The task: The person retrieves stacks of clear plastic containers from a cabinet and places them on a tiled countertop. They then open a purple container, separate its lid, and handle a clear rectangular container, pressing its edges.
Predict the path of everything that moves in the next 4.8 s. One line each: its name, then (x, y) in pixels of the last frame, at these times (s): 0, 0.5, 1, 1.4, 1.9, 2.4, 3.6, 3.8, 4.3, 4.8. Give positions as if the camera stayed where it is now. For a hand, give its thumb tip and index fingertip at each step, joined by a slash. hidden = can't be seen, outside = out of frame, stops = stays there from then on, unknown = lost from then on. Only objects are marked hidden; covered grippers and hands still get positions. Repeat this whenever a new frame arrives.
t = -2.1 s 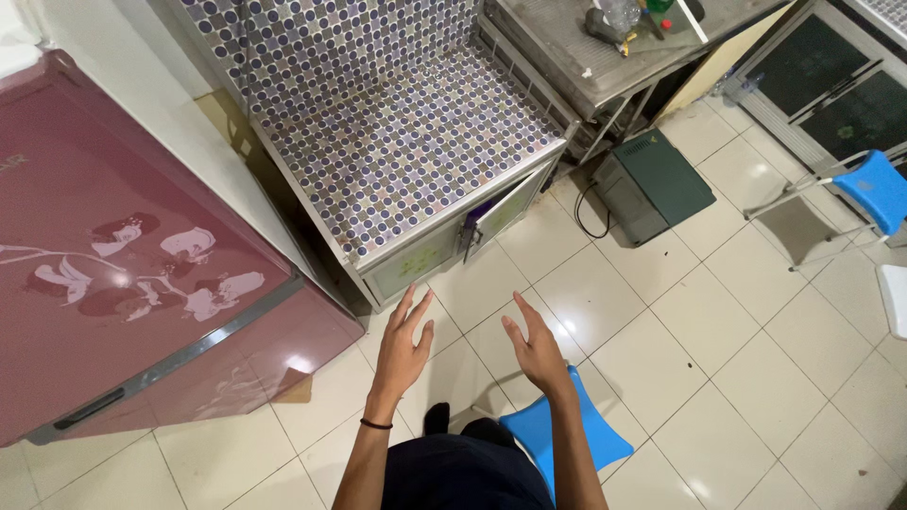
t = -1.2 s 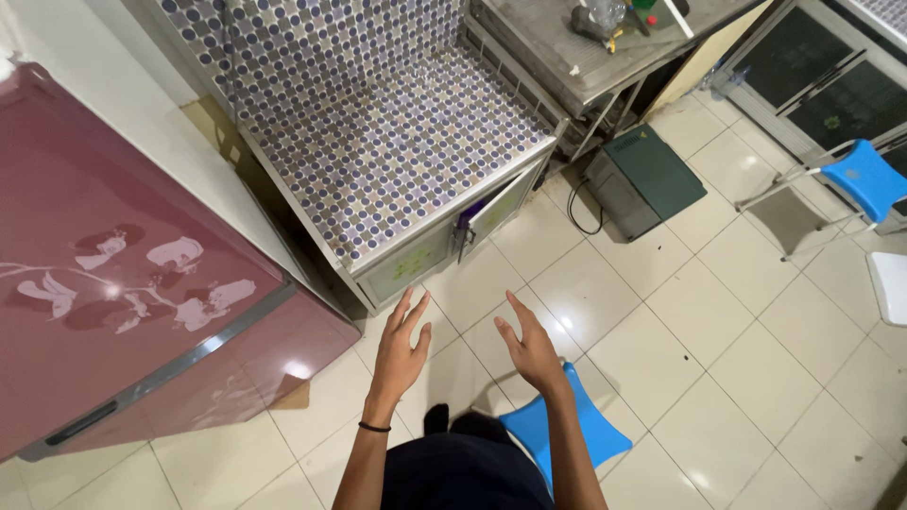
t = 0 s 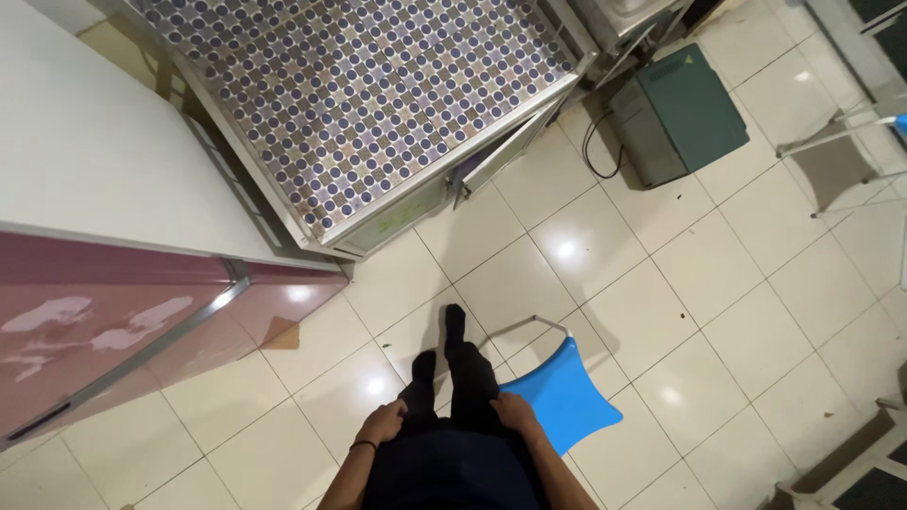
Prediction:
right cabinet door with flower decal: (499, 159) (499, 159) (517, 156) (519, 169) (526, 171) (526, 171) (526, 171) (527, 183) (545, 169) (522, 184)
left cabinet door with flower decal: (397, 220) (397, 220) (397, 220) (399, 214) (415, 227) (411, 263) (319, 310) stops
left hand: (404, 416)/(408, 409) (411, 360)/(412, 354) (458, 215)/(455, 198) (468, 199)/(459, 183) (471, 221)/(464, 213) (450, 271)/(451, 277) (417, 271)/(413, 264) (428, 249)/(425, 242) (433, 232)/(432, 226) (426, 255)/(424, 249)
right hand: (479, 393)/(490, 398) (468, 326)/(476, 333) (472, 206)/(483, 194) (507, 203)/(525, 197) (518, 204)/(521, 202) (468, 261)/(464, 260) (503, 241)/(515, 233) (522, 226)/(542, 218) (551, 204)/(571, 200) (551, 201)/(569, 191)

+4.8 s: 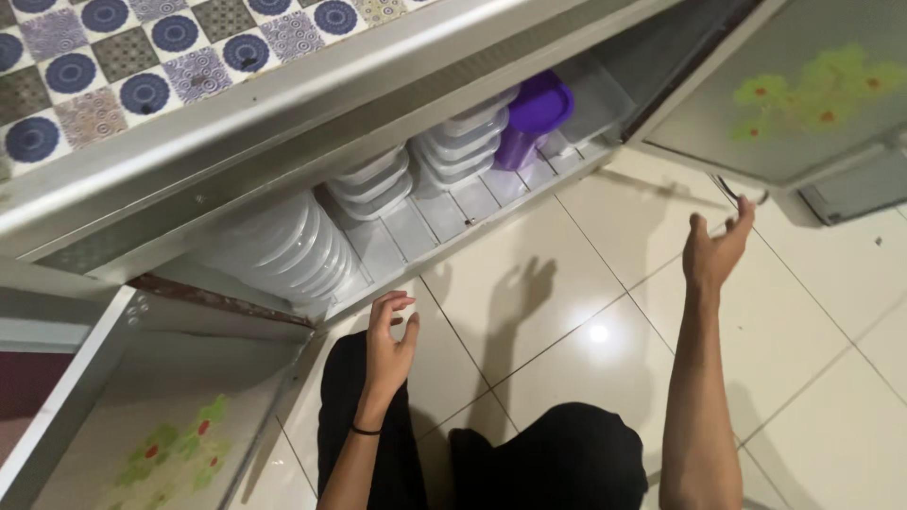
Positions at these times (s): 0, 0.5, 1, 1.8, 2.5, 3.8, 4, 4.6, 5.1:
tall stack of round clear containers: (266, 241) (266, 241) (266, 241) (266, 241) (261, 240) (411, 271) (495, 277) (874, 198) outside
left hand: (415, 316)/(411, 301) (397, 345)/(392, 326) (398, 341)/(391, 323) (327, 324)/(267, 302) (304, 295)/(252, 279) (406, 375)/(336, 279) (483, 384)/(426, 277) (820, 338)/(782, 167) outside
right hand: (697, 214)/(746, 192) (671, 238)/(719, 215) (645, 219)/(688, 195) (370, 248)/(367, 231) (314, 239)/(315, 241) (465, 291)/(458, 288) (544, 305)/(531, 308) (855, 265)/(818, 265) outside

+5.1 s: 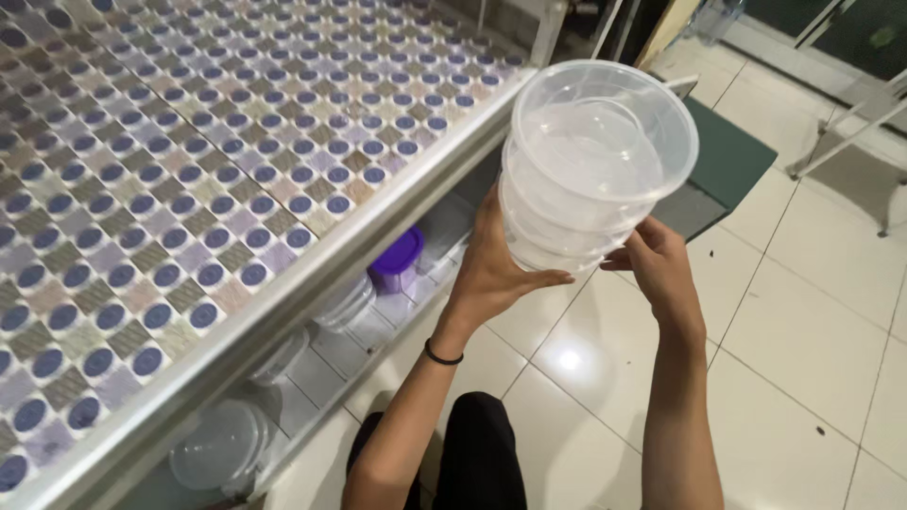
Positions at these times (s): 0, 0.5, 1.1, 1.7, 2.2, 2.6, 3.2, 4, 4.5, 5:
tall stack of round clear containers: (592, 167) (468, 45) outside outside outside outside outside outside stops
left hand: (575, 285)/(511, 174) (457, 124)/(379, 25) outside outside outside outside outside outside (492, 232)/(496, 177) (388, 386)/(377, 355)
right hand: (623, 221)/(609, 219) (501, 83)/(494, 99) outside/(382, 1) outside outside outside outside outside (511, 226)/(494, 238) (386, 368)/(400, 379)

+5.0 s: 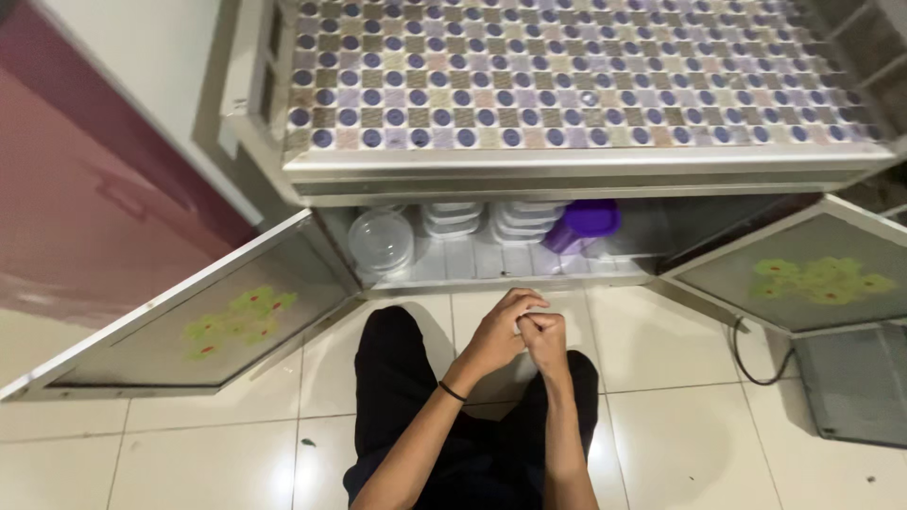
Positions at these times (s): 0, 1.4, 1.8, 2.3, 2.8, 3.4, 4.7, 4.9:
short stack of round clear containers: (381, 242) (380, 247) (454, 272) (633, 293) (841, 147) outside outside outside
left hand: (531, 333)/(544, 304) (377, 289)/(387, 257) (433, 309)/(463, 285) (584, 329)/(640, 323) (756, 188)/(850, 174) outside outside outside
right hand: (523, 319)/(525, 336) (403, 261)/(399, 267) (481, 300)/(473, 306) (649, 337)/(628, 342) (826, 215)/(784, 219) outside outside outside

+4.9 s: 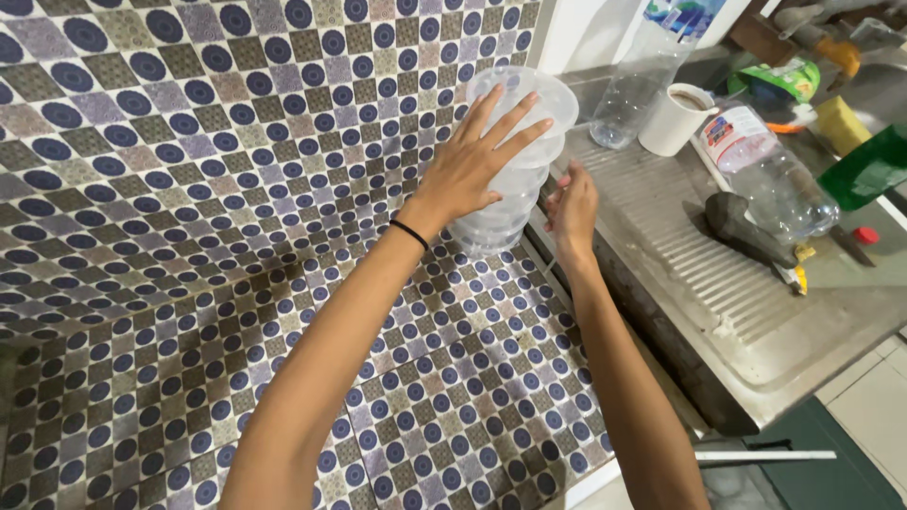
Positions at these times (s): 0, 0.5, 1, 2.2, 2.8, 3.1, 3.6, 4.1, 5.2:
short stack of round clear containers: (520, 118) (540, 34) stops
stack of rectangular clear containers: hidden hidden hidden hidden outside outside outside outside (610, 268)
left hand: (498, 201)/(549, 121) (536, 286)/(597, 240) outside outside outside outside outside outside (600, 324)/(670, 270)
right hand: (578, 163)/(563, 182) (535, 281)/(521, 309) outside outside outside outside outside outside (600, 361)/(586, 378)

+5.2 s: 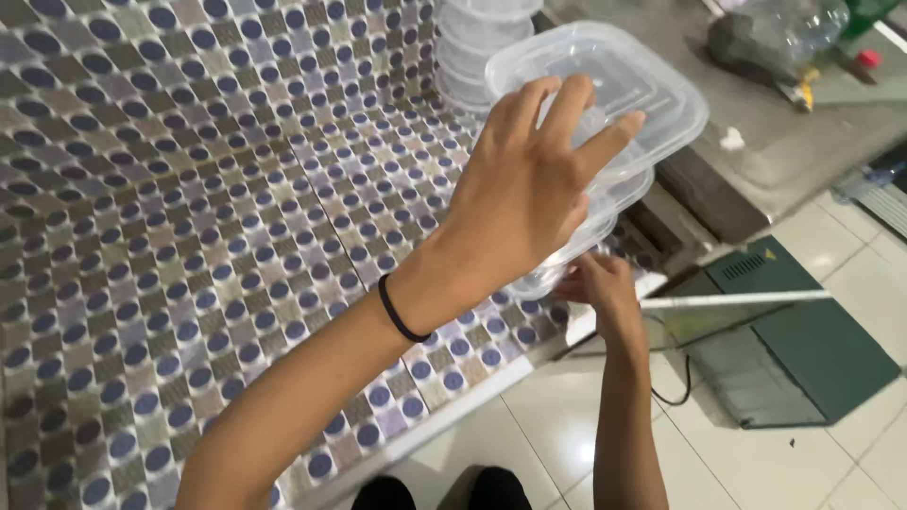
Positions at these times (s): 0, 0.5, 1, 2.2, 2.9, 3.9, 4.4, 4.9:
stack of rectangular clear containers: (588, 149) (485, 32) outside outside outside (411, 50) hidden hidden
left hand: (573, 186)/(637, 114) (478, 55)/outside (405, 9)/outside (396, 122)/(369, 102) (414, 126)/(381, 97) (431, 176)/(396, 127) (451, 307)/(406, 260) outside
right hand: (583, 257)/(570, 275) (493, 175)/(488, 181) (443, 140)/(442, 146) (429, 111)/(448, 75) (424, 110)/(440, 77) (449, 183)/(449, 177) (477, 287)/(488, 284) (547, 492)/(556, 491)

